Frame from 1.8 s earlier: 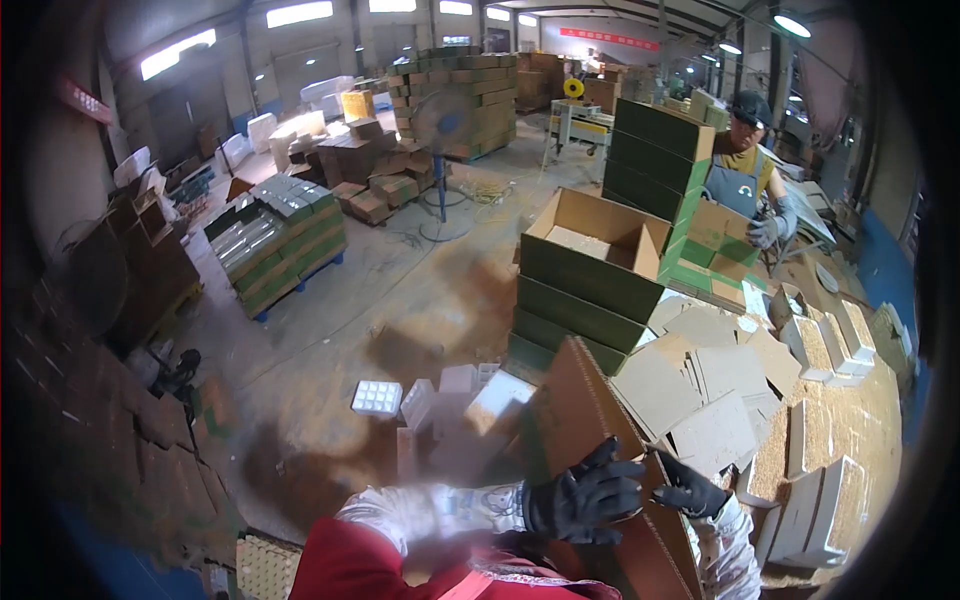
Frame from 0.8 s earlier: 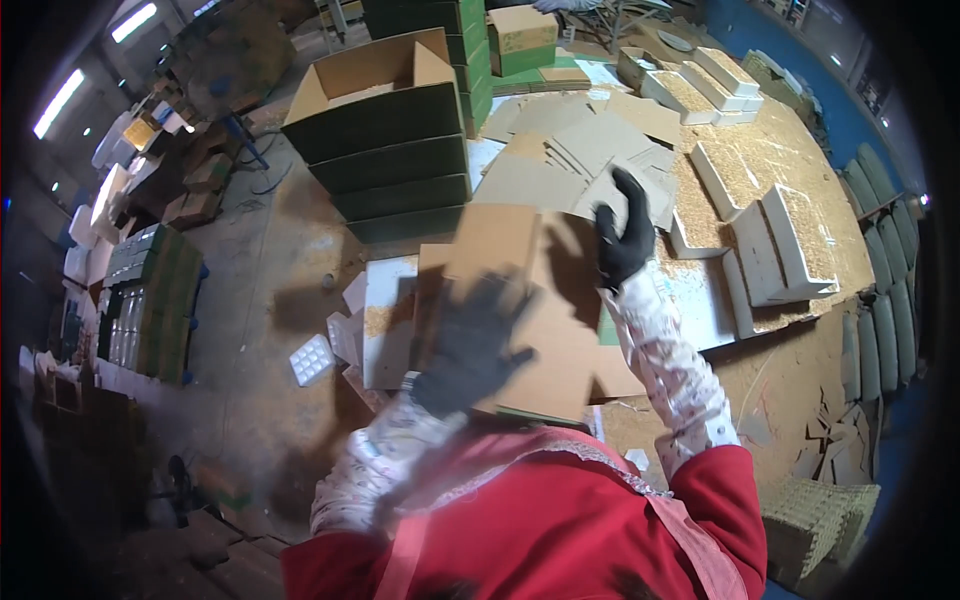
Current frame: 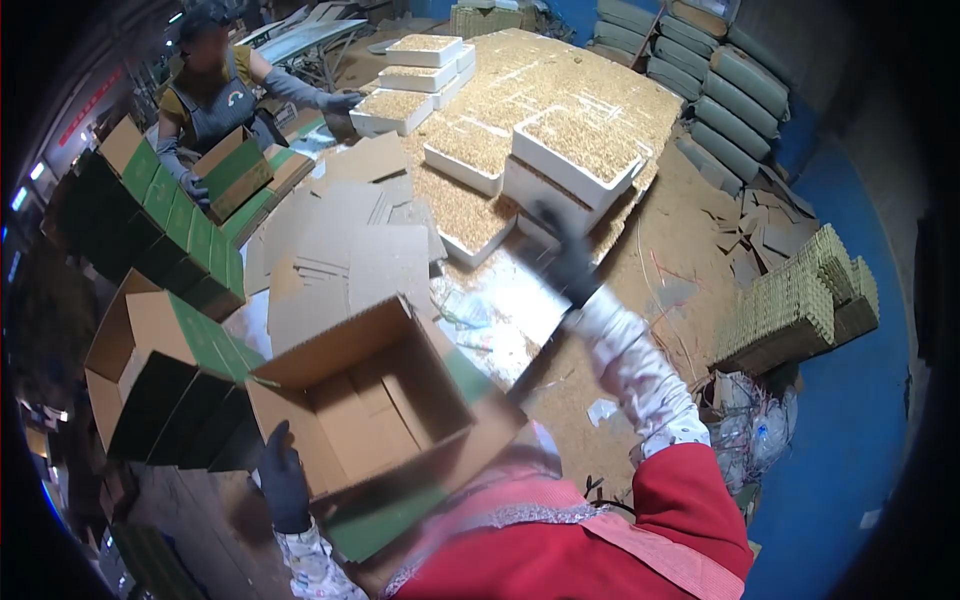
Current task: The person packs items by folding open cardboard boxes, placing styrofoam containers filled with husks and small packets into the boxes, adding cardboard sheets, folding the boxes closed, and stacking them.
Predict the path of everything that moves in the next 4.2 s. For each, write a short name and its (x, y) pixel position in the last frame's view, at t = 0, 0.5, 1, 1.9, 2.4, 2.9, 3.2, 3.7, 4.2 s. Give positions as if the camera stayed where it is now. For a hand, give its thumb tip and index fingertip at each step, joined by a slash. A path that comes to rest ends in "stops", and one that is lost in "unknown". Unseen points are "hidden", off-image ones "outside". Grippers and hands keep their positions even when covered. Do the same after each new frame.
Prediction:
green and brown cardboard box: (360, 405) (374, 403) (402, 434) (399, 390) stops
styrofoam tray of husks: (582, 154) (587, 176) (352, 335) (401, 394) (401, 394) (401, 394) (401, 394) hidden hidden
flat cardboard sheet: (390, 270) (390, 270) (390, 270) (390, 270) (390, 270) (414, 267) (395, 254) (384, 356) (378, 402)
small printed packet: hidden hidden hidden hidden hidden (466, 322) (458, 311) (463, 246) (405, 379)
left hand: (287, 457)/(282, 431) (293, 450)/(289, 422) (270, 406)/(280, 377) (268, 318)/(267, 301) (376, 323)/(360, 302) (394, 326)/(391, 335) (354, 287)/(355, 289) (342, 464)/(344, 455) (348, 488)/(347, 443)
right hand: (524, 241)/(532, 215) (610, 196)/(613, 189) (470, 338)/(424, 262) (448, 372)/(455, 363) (503, 326)/(504, 320) (472, 325)/(476, 322) (468, 333)/(469, 322) (467, 265)/(460, 250) (497, 356)/(446, 318)

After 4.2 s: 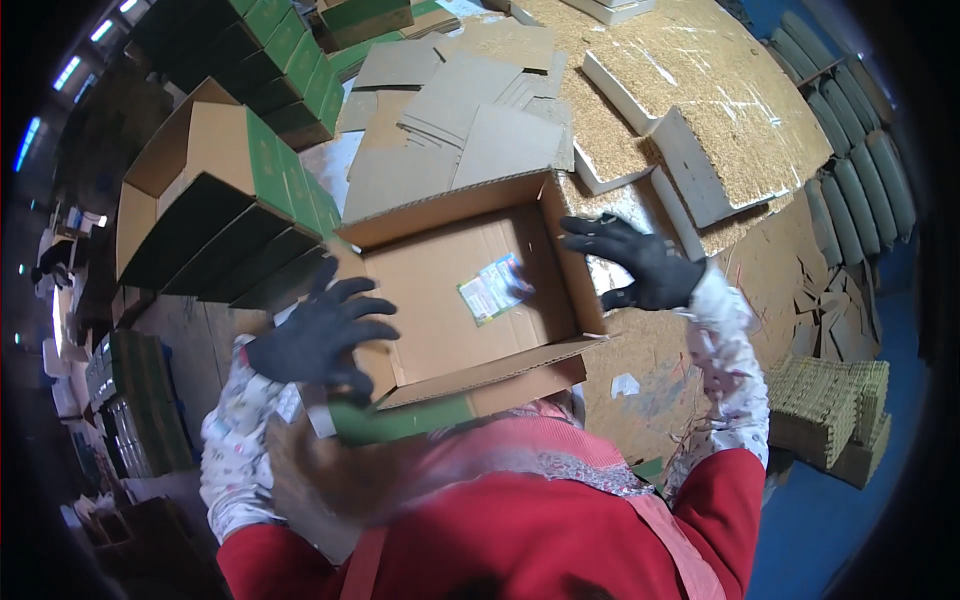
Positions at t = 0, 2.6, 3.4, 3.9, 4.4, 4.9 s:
green and brown cardboard box: (450, 408) (396, 371) (392, 380) (404, 316) (415, 318) (406, 335)
left hand: (377, 384)/(396, 334) (411, 511)/(382, 477) (337, 436)/(284, 369) (340, 401)/(308, 382) (323, 334)/(328, 308) (324, 337)/(330, 316)
right hand: (601, 306)/(569, 242) (436, 388)/(379, 309) (342, 316)/(321, 281) (417, 379)/(372, 341) (625, 169)/(627, 166) (601, 171)/(626, 180)

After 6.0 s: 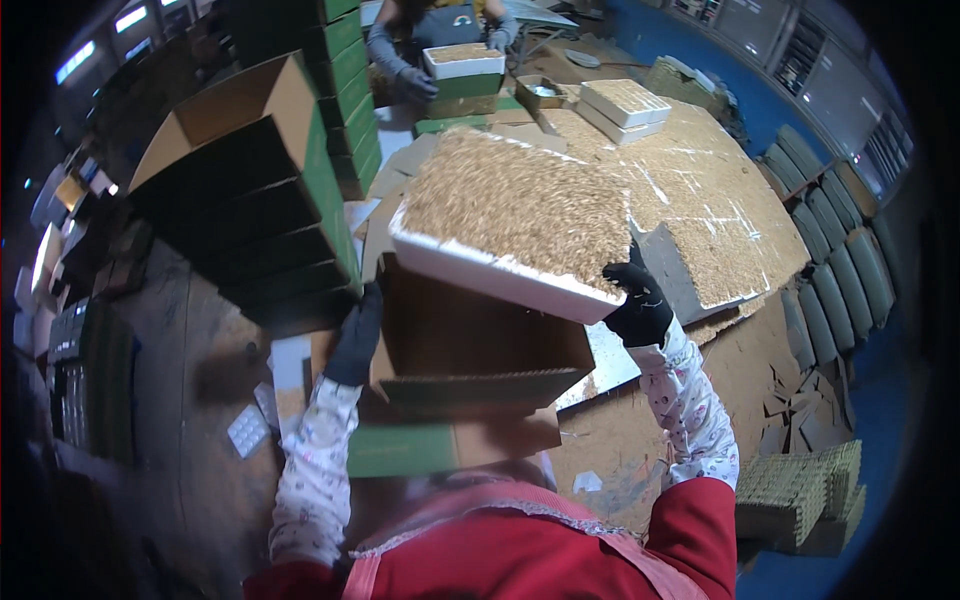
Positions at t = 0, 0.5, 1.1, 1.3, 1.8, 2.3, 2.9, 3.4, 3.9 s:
green and brown cardboard box: (477, 348) (471, 393) (471, 393) (471, 393) (471, 393) (471, 393) (471, 393) (476, 353) (491, 320)
styrofoam tray of husks: (513, 222) (478, 344) (458, 369) (458, 369) (458, 369) (458, 369) hidden hidden hidden
flat cardboard sheet: (416, 246) (416, 246) (416, 246) (411, 251) (408, 249) (500, 275) (472, 338) (472, 338) (508, 311)
small printed packet: hidden hidden hidden hidden (555, 334) (555, 326) (493, 357) (493, 357) (505, 337)
left hand: (375, 301)/(379, 286) (388, 339)/(385, 288) (407, 244)/(404, 225) (399, 246)/(393, 215) (383, 232)/(375, 206) (438, 366)/(438, 363) (376, 397)/(406, 364) (452, 399)/(469, 361) (432, 384)/(428, 344)
right hand: (592, 310)/(608, 275) (557, 380)/(556, 314) (532, 355)/(525, 323) (591, 316)/(594, 297) (545, 345)/(549, 342) (553, 329)/(563, 337) (576, 359)/(549, 335) (507, 370)/(500, 327) (571, 342)/(565, 327)

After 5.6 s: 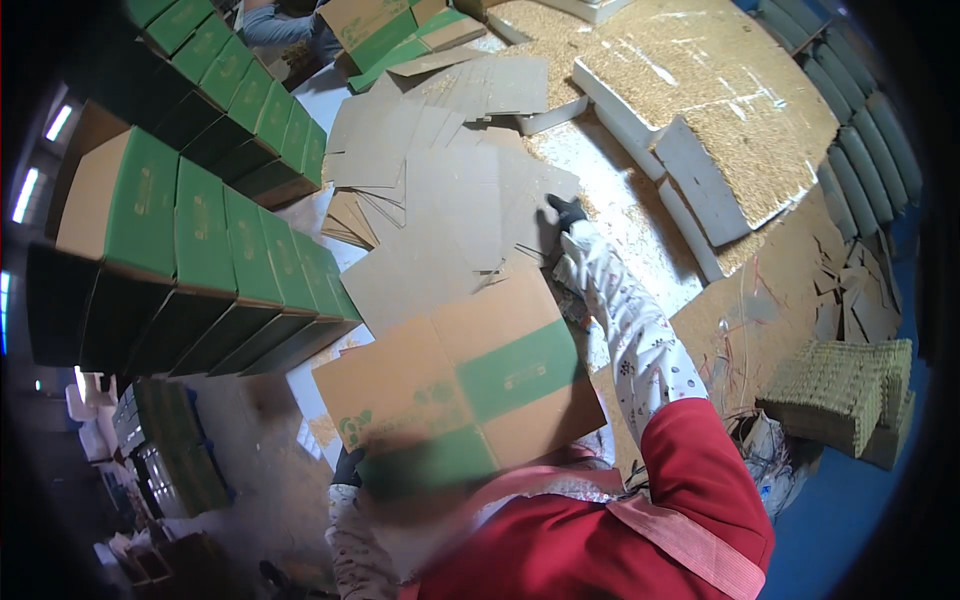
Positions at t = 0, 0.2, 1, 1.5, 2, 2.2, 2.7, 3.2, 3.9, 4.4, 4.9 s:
green and brown cardboard box: (458, 387) (458, 387) (498, 344) (513, 288) (535, 290) (492, 334) (490, 348) (506, 297) (495, 301) (505, 301) (527, 377)
styrofoam tray of husks: (735, 168) (735, 168) (735, 168) (735, 168) (735, 168) (735, 168) (735, 168) (735, 168) (713, 146) (629, 134) (506, 280)
pile of cardboard sheets: (458, 195) (415, 213) (392, 170) stops
left hand: (364, 448)/(359, 425) (376, 462)/(371, 445) (410, 398)/(397, 395) (541, 343)/(527, 298) (532, 532)/(485, 475) (487, 429)/(432, 372) (493, 423)/(467, 355) (493, 454)/(506, 435) (401, 347)/(414, 312) (410, 336)/(404, 297) (372, 297)/(399, 271)
right hand: (558, 195)/(563, 193) (520, 212)/(516, 198) (584, 272)/(595, 243) (614, 363)/(563, 324) (597, 213)/(547, 160) (572, 354)/(549, 338) (543, 245)/(547, 194) (566, 388)/(549, 375) (731, 186)/(720, 187) (717, 167)/(684, 165) (638, 326)/(614, 234)

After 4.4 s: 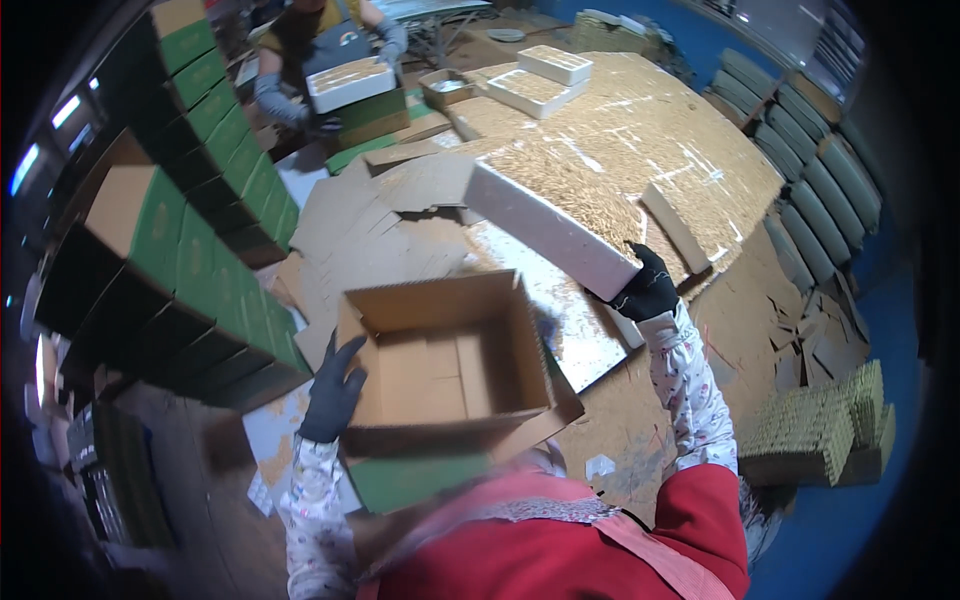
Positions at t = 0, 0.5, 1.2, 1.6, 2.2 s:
green and brown cardboard box: (442, 360) (454, 429) (450, 365) stops
styrofoam tray of husks: (555, 222) (438, 336) (452, 375) (452, 375) hidden
flat cardboard sheet: (345, 338) (345, 338) (345, 338) (352, 324) (435, 343)
left hand: (356, 372)/(356, 341) (331, 337)/(356, 322) (334, 327)/(308, 307) (296, 338)/(291, 327) (402, 430)/(410, 407)
right hand: (633, 246)/(605, 247) (535, 374)/(520, 300) (513, 355)/(497, 322) (549, 327)/(545, 316) (540, 340)/(540, 333)

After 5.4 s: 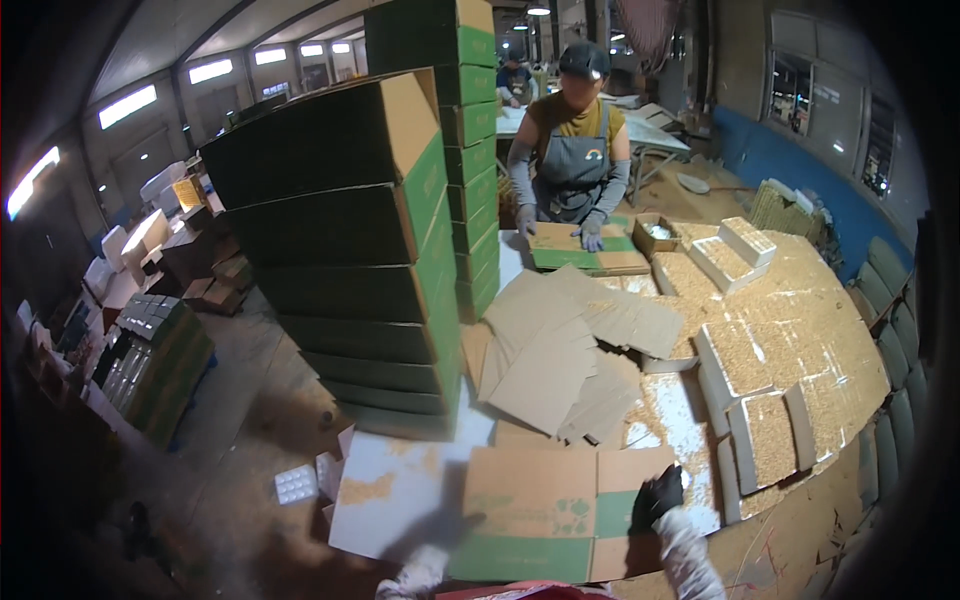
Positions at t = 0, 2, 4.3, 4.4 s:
green and brown cardboard box: (567, 513) (528, 478) (599, 496) (599, 496)
left hand: (464, 502)/(448, 489) (491, 472)/(486, 431) (521, 396)/(491, 375) (515, 396)/(484, 376)
right hand: (651, 480)/(669, 461) (589, 507)/(582, 496) (654, 513)/(661, 490) (651, 510)/(655, 491)

